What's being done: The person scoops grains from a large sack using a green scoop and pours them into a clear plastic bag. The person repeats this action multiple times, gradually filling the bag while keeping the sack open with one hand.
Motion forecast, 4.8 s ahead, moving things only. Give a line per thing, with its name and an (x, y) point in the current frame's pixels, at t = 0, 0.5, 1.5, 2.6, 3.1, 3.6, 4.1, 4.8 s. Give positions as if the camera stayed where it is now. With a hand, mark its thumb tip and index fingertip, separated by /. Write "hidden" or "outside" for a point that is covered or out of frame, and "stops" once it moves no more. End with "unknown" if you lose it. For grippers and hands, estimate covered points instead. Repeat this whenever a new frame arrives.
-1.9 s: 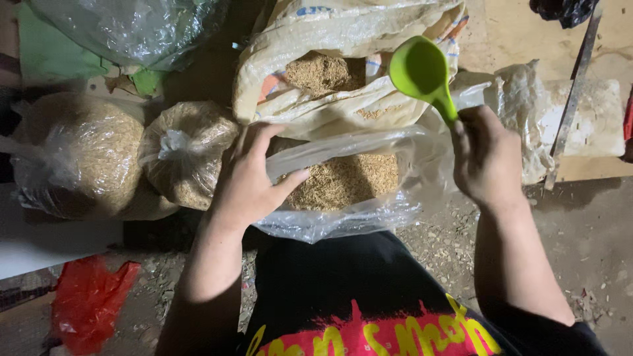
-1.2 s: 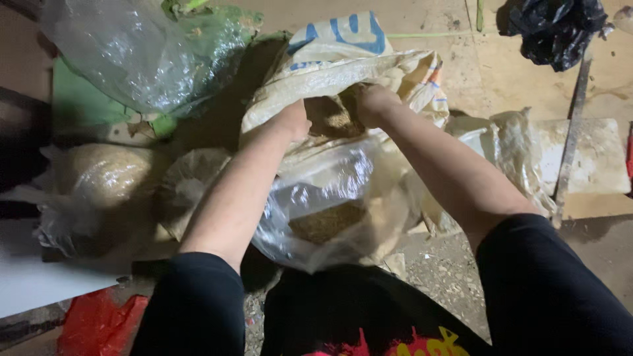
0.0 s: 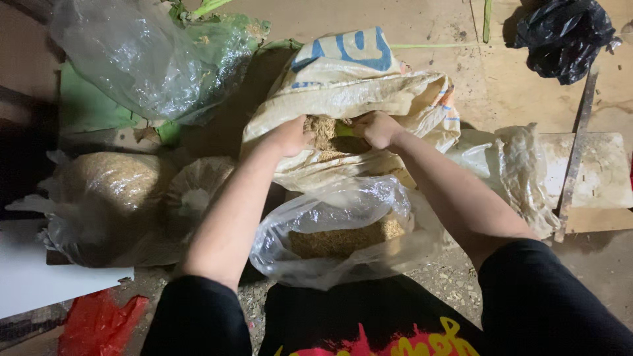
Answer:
green plastic scoop: (343, 130) (368, 146) (376, 237) (484, 241) (568, 169) (599, 114) (483, 127) (383, 128)
open clear plastic bag of grain: (339, 232) (339, 232) (337, 243) (347, 246) (371, 214) (381, 216) (362, 233) (362, 233)
left hand: (313, 136)/(305, 108) (307, 180)/(297, 145) (327, 293)/(324, 291) (286, 248)/(261, 207) (312, 198)/(305, 192) (282, 219)/(279, 215) (318, 195)/(311, 188) (313, 157)/(312, 98)
right hand: (361, 134)/(353, 134) (389, 145)/(380, 143) (411, 246)/(402, 234) (434, 273)/(445, 276) (490, 214)/(499, 224) (519, 179)/(546, 181) (492, 170)/(488, 169) (357, 117)/(362, 115)

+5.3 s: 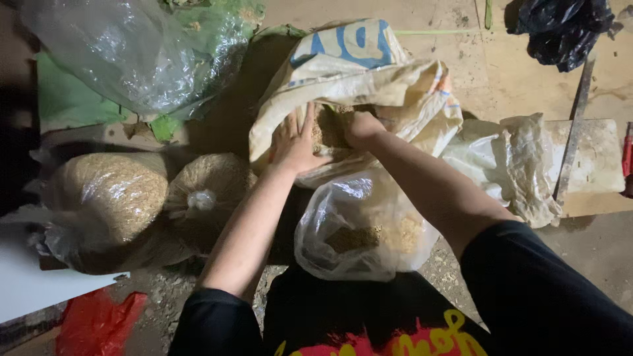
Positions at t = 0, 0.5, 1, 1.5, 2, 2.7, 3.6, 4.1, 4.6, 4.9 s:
green plastic scoop: (342, 119) (340, 130) (354, 134) (402, 153) (418, 224) (418, 145) (368, 129) hidden hidden hidden
open clear plastic bag of grain: (364, 225) (364, 225) (364, 225) (364, 225) (366, 223) (372, 245) stops
large woven grain sack with blue lettering: (351, 104) (350, 105) (355, 111) (355, 111) (355, 111) (355, 111) (360, 115) (355, 112) (346, 108) (347, 105)
left hand: (328, 159)/(308, 101) (330, 158)/(307, 101) (314, 184)/(305, 161) (337, 207)/(324, 184) (340, 211)/(324, 188) (313, 212)/(304, 192) (297, 209)/(304, 188) (322, 144)/(318, 120) (320, 146)/(307, 106) (319, 143)/(305, 106)
right hand: (349, 125)/(353, 129) (354, 137)/(336, 138) (379, 137)/(360, 136) (431, 153)/(411, 147) (434, 221)/(414, 218) (454, 171)/(448, 156) (388, 131)/(381, 118) (379, 104)/(379, 100) (341, 123)/(339, 108) (335, 124)/(337, 122)

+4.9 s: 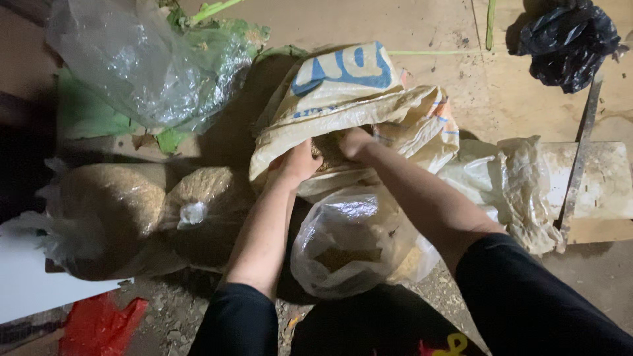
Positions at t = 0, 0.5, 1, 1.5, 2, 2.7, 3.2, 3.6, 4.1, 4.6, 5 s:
green plastic scoop: hidden (341, 142) (360, 138) (383, 157) (420, 206) (409, 241) (372, 149) hidden hidden hidden (343, 148)
large woven grain sack with blue lettering: (351, 121) (360, 120) (363, 111) (363, 124) (357, 119) (352, 125) (356, 117) (352, 129) (343, 123) (341, 125) (348, 122)
left hand: (323, 157)/(309, 120) (327, 154)/(319, 122) (329, 151)/(336, 130) (333, 164)/(336, 143) (337, 199)/(330, 194) (327, 196)/(322, 195) (326, 159)/(312, 115) (332, 165)/(318, 103) (309, 185)/(311, 130) (318, 189)/(306, 138) (333, 173)/(306, 133)
right hand: (339, 138)/(341, 137) (356, 157)/(355, 151) (381, 148)/(369, 143) (422, 183)/(402, 169) (469, 236)/(442, 218) (450, 286)/(437, 254) (410, 170)/(392, 154) (376, 134)/(369, 127) (370, 131)/(368, 126) (342, 153)/(342, 151) (345, 154)/(331, 142)

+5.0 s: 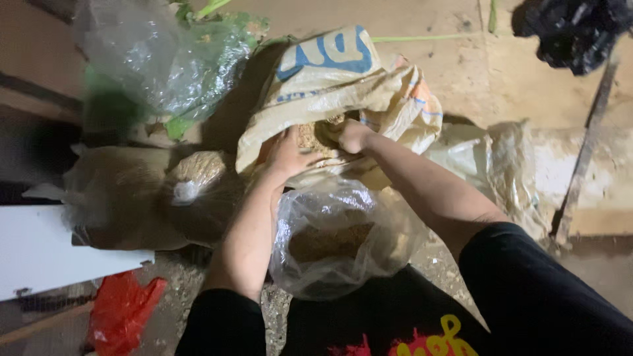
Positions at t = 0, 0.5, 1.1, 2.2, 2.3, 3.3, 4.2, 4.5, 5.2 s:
green plastic scoop: (334, 133) (342, 138) (351, 162) (357, 137) (343, 128) (332, 135) (354, 139) (362, 139) (357, 228)
large woven grain sack with blue lettering: (338, 107) (341, 112) (311, 136) (327, 111) (331, 111) (335, 111) (335, 116) (332, 116) (338, 119)
left hand: (320, 157)/(294, 118) (317, 134)/(310, 113) (288, 138)/(291, 127) (294, 151)/(299, 148) (299, 143)/(303, 131) (310, 146)/(289, 118) (314, 135)/(314, 130) (304, 136)/(310, 130) (291, 192)/(295, 160)
right hand: (336, 139)/(323, 128) (360, 140)/(348, 135) (382, 171)/(371, 164) (385, 148)/(384, 140) (367, 133)/(366, 130) (343, 142)/(334, 134) (383, 143)/(374, 138) (394, 144)/(387, 142) (395, 251)/(380, 231)

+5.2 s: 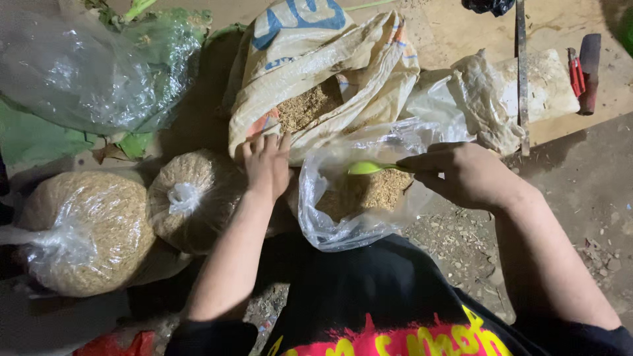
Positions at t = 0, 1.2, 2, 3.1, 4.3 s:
green plastic scoop: (377, 167) (342, 94) (328, 69) (304, 132) (379, 117)
open clear plastic bag of grain: (368, 186) (368, 186) (368, 186) (368, 186) (374, 200)
left hand: (289, 167)/(286, 135) (286, 128)/(278, 82) (304, 158)/(262, 92) (305, 161)/(268, 116) (319, 176)/(315, 177)
right hand: (418, 176)/(399, 163) (380, 102)/(370, 94) (351, 88)/(347, 76) (318, 132)/(314, 133) (410, 104)/(391, 107)

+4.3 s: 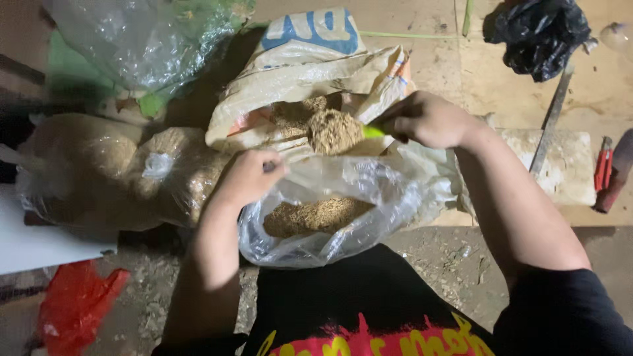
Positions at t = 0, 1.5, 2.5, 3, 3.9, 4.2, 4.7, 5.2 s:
green plastic scoop: (358, 132) (379, 131) (348, 98) (332, 111) (334, 110) (331, 118) (337, 160) (363, 105)
open clear plastic bag of grain: (331, 211) (312, 193) (312, 193) (312, 193) (312, 193) (312, 193) (309, 196) (309, 191)
left hand: (287, 173)/(285, 174) (239, 182)/(241, 189) (285, 129)/(283, 102) (288, 110)/(283, 99) (287, 121)/(283, 106) (277, 124)/(277, 112) (271, 148)/(270, 152) (279, 126)/(270, 90)
right hand: (391, 126)/(373, 124) (403, 175)/(405, 152) (349, 119)/(358, 106) (334, 125)/(339, 122) (359, 113)/(353, 111) (356, 121)/(349, 117) (375, 175)/(363, 163) (387, 121)/(384, 118)

